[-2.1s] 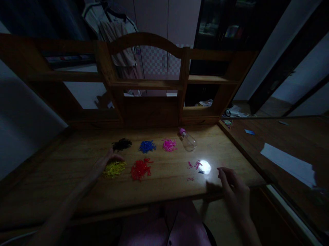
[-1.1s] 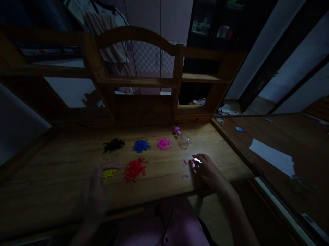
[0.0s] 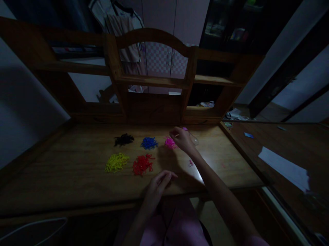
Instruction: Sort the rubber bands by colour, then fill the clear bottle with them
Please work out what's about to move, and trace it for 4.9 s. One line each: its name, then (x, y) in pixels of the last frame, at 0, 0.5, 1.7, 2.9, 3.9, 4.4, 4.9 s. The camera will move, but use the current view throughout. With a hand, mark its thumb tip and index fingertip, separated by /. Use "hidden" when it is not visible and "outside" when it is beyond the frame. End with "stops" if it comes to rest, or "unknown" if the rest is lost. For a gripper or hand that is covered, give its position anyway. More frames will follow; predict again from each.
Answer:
small bunch of pink rubber bands: (191, 163) (191, 163) (193, 162) (189, 161) (204, 164) (191, 166) (181, 168)
blue rubber band: (170, 135) (149, 144) hidden hidden hidden hidden hidden
left hand: (171, 174)/(176, 177) (172, 173)/(176, 178) (171, 174)/(176, 179) (172, 174)/(177, 179) (192, 179)/(195, 175) (183, 166)/(184, 161) (177, 161)/(184, 159)
right hand: (172, 136)/(169, 135) (154, 150)/(149, 150) (201, 163)/(197, 164) (191, 163)/(188, 162) (205, 169)/(202, 167) (197, 169)/(194, 166) (195, 159)/(192, 158)

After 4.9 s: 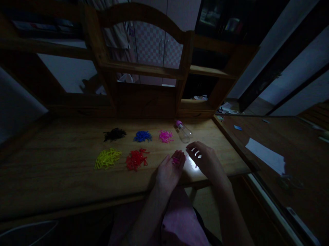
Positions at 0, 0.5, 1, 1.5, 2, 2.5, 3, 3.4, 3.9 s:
small bunch of pink rubber bands: (176, 161) (172, 162) (168, 163) (166, 168) (166, 168) (166, 167) (164, 156) (163, 148) hidden
left hand: (172, 154)/(179, 152) (168, 155)/(165, 165) (167, 154)/(174, 145) (167, 156)/(173, 149) (164, 154)/(171, 151) (163, 154)/(172, 148) (162, 158)/(165, 158) (161, 140)/(164, 138) (167, 120)/(172, 123)
right hand: (190, 151)/(187, 151) (188, 156)/(186, 154) (177, 164)/(174, 161) (195, 162)/(198, 162) (195, 161)/(195, 163) (175, 164)/(170, 167) (199, 158)/(194, 157) (194, 158)/(189, 157) (194, 159)/(188, 159)

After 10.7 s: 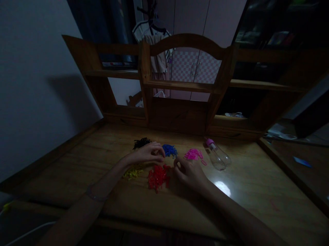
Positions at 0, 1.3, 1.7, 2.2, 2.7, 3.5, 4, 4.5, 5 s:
left hand: (164, 161)/(164, 158) (162, 151)/(161, 150) (165, 152)/(166, 148) (169, 161)/(168, 159) (169, 162)/(169, 160) (170, 165)/(170, 164) (168, 165)/(165, 164) (170, 164)/(169, 164) (171, 164)/(169, 164)
right hand: (177, 167)/(176, 168) (173, 171)/(170, 170) (175, 164)/(171, 156) (173, 164)/(171, 161) (174, 164)/(172, 162) (176, 162)/(177, 163) (181, 159)/(180, 162) (187, 154)/(189, 158) (190, 152)/(190, 155)

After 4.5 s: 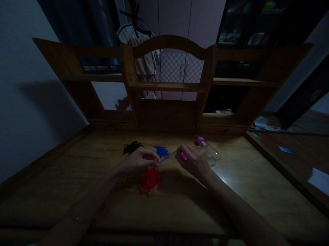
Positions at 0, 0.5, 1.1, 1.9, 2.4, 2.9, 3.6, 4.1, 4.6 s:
clear bulb-shaped bottle: (211, 154) (211, 154) (212, 152) (213, 150) outside outside outside (257, 217) (232, 147)
pink bottle cap: (200, 140) (200, 140) (201, 139) (202, 137) (205, 225) (202, 213) (206, 208) hidden hidden
blue rubber band: (168, 156) (168, 157) (156, 152) hidden hidden hidden hidden hidden hidden
left hand: (160, 165)/(159, 166) (161, 165)/(159, 165) (156, 151)/(156, 151) (150, 140)/(153, 141) (220, 228)/(204, 218) (211, 203)/(209, 196) (207, 193)/(201, 203) unknown
right hand: (177, 154)/(179, 158) (180, 151)/(181, 154) (192, 138)/(194, 143) (204, 146)/(208, 142) (221, 233)/(202, 245) (224, 242)/(217, 214) (230, 239)/(225, 209) (241, 213)/(238, 186) (219, 148)/(217, 137)

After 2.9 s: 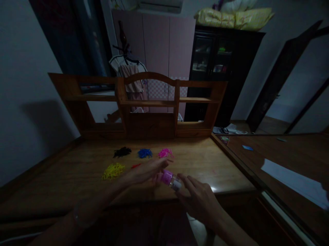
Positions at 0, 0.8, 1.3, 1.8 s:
clear bulb-shaped bottle: (186, 189) (188, 188) (193, 171) (185, 138)
left hand: (170, 167)/(173, 169) (171, 166)/(169, 175) unknown
right hand: (181, 193)/(177, 179) (184, 192)/(183, 176) (191, 176)/(191, 163) (182, 142)/(182, 135)

